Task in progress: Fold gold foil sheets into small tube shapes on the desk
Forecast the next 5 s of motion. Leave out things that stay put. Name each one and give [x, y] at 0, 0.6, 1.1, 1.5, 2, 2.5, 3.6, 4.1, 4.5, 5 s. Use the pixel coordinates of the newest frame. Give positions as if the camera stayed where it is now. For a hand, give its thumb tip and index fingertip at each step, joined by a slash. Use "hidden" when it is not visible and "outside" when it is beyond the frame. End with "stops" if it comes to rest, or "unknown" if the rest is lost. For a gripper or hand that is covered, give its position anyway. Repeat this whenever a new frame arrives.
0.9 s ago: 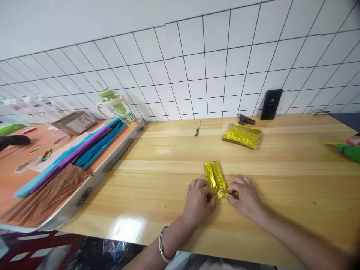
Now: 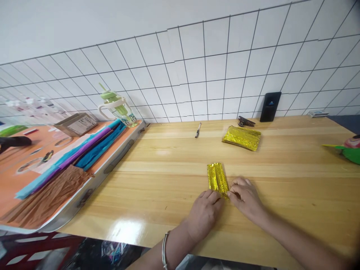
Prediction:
left hand: [221, 206]/[226, 205] [225, 213]/[230, 203] [230, 217]/[232, 202] [233, 222]/[234, 202] [236, 232]/[235, 202] [233, 234]/[234, 206] [216, 228]/[223, 210] [214, 221]/[221, 209] [223, 223]/[223, 206] [225, 224]/[226, 204]
right hand: [230, 193]/[234, 199] [235, 198]/[234, 200] [231, 186]/[225, 183] [227, 185]/[219, 183] [233, 197]/[222, 190] [237, 215]/[227, 199] [237, 217]/[228, 202] [238, 219]/[230, 202] [236, 220]/[230, 202] [221, 230]/[218, 203]

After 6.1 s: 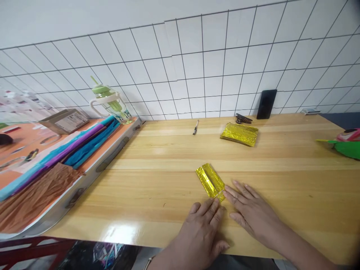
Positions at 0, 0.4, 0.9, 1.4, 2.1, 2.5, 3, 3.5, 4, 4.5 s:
folded gold foil sheet: [211, 181] [205, 192] [206, 191] [206, 191] [208, 198] [213, 202] [215, 193] [214, 185] stops
left hand: [230, 247]/[227, 211] [250, 237]/[235, 206] [247, 227]/[236, 202] [246, 232]/[238, 207] [254, 224]/[244, 198] [215, 195]/[222, 184] [212, 198]/[217, 178] [213, 191]/[214, 173] [208, 181]/[214, 172] [207, 184]/[213, 171]
right hand: [231, 214]/[223, 192] [228, 194]/[218, 182] [217, 174]/[214, 172] [215, 171]/[211, 169] [232, 193]/[224, 188] [228, 196]/[220, 187] [230, 194]/[221, 178] [231, 190]/[223, 174] [223, 194]/[214, 189] [223, 197]/[217, 194]

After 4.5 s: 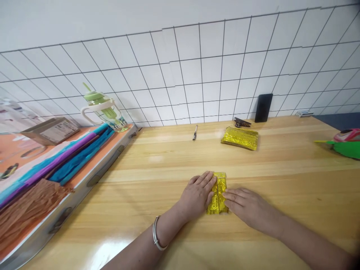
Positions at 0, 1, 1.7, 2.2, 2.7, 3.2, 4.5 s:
left hand: [213, 193]/[217, 179] [217, 201]/[221, 184] [218, 203]/[221, 180] [214, 200]/[217, 180] [210, 196]/[217, 182] [211, 197]/[219, 183] [212, 218]/[217, 211]
right hand: [232, 207]/[224, 204] [232, 208]/[225, 207] [226, 188]/[218, 174] [225, 189]/[217, 175] [232, 208]/[217, 202] [229, 212]/[219, 209] [230, 209]/[224, 208]

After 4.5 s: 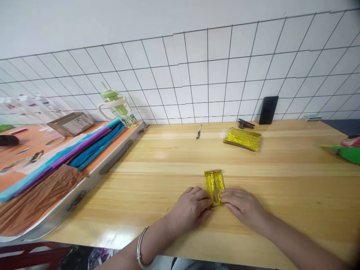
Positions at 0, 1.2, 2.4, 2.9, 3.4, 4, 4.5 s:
left hand: [210, 210]/[215, 204] [210, 199]/[211, 202] [210, 209]/[213, 210] [208, 203]/[210, 206] [206, 203]/[208, 205] [206, 204]/[208, 205] [211, 205]/[217, 202]
right hand: [228, 204]/[221, 202] [226, 198]/[225, 200] [226, 205]/[225, 205] [225, 199]/[230, 205] [225, 197]/[230, 203] stops

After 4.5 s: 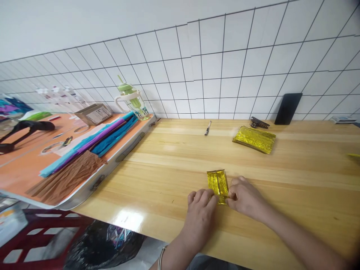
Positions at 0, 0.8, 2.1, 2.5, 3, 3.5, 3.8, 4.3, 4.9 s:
folded gold foil sheet: [218, 186] [218, 186] [217, 187] [217, 188] [216, 189] [215, 188] [216, 190] [228, 200] [226, 198]
left hand: [214, 205]/[220, 203] [221, 220]/[229, 211] [215, 233]/[224, 214] [211, 229]/[220, 215] [216, 234]/[226, 220] [220, 237]/[227, 217] [218, 239]/[226, 218] [233, 245]/[228, 215] [231, 250]/[234, 218]
right hand: [230, 199]/[236, 204] [229, 199]/[238, 206] [230, 233]/[225, 205] [230, 232]/[225, 206] [237, 218]/[227, 204] [238, 217]/[227, 203] [238, 221]/[228, 203] [242, 242]/[231, 226] [242, 233]/[233, 206]

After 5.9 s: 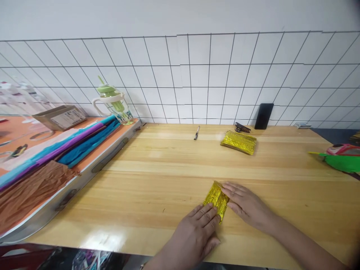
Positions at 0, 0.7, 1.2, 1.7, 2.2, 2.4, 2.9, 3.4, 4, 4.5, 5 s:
folded gold foil sheet: [217, 200] [212, 201] [213, 202] [212, 199] [212, 198] [212, 207] [214, 239] [216, 229] [218, 199] [218, 197] [218, 195]
left hand: [220, 242]/[224, 220] [202, 217]/[207, 215] [199, 215]/[206, 214] [196, 211]/[204, 209] [201, 221]/[205, 207] [205, 246]/[206, 217] [199, 262]/[207, 246] [201, 245]/[208, 234] [203, 207]/[211, 203] [202, 204]/[207, 206] [205, 199]/[209, 205]
right hand: [229, 204]/[220, 190] [233, 211]/[223, 207] [229, 203]/[219, 198] [231, 203]/[218, 195] [230, 202]/[219, 195] [230, 222]/[220, 203] [235, 256]/[222, 239] [243, 244]/[226, 230] [240, 214]/[227, 207] [238, 214]/[230, 209] [237, 211]/[230, 208]

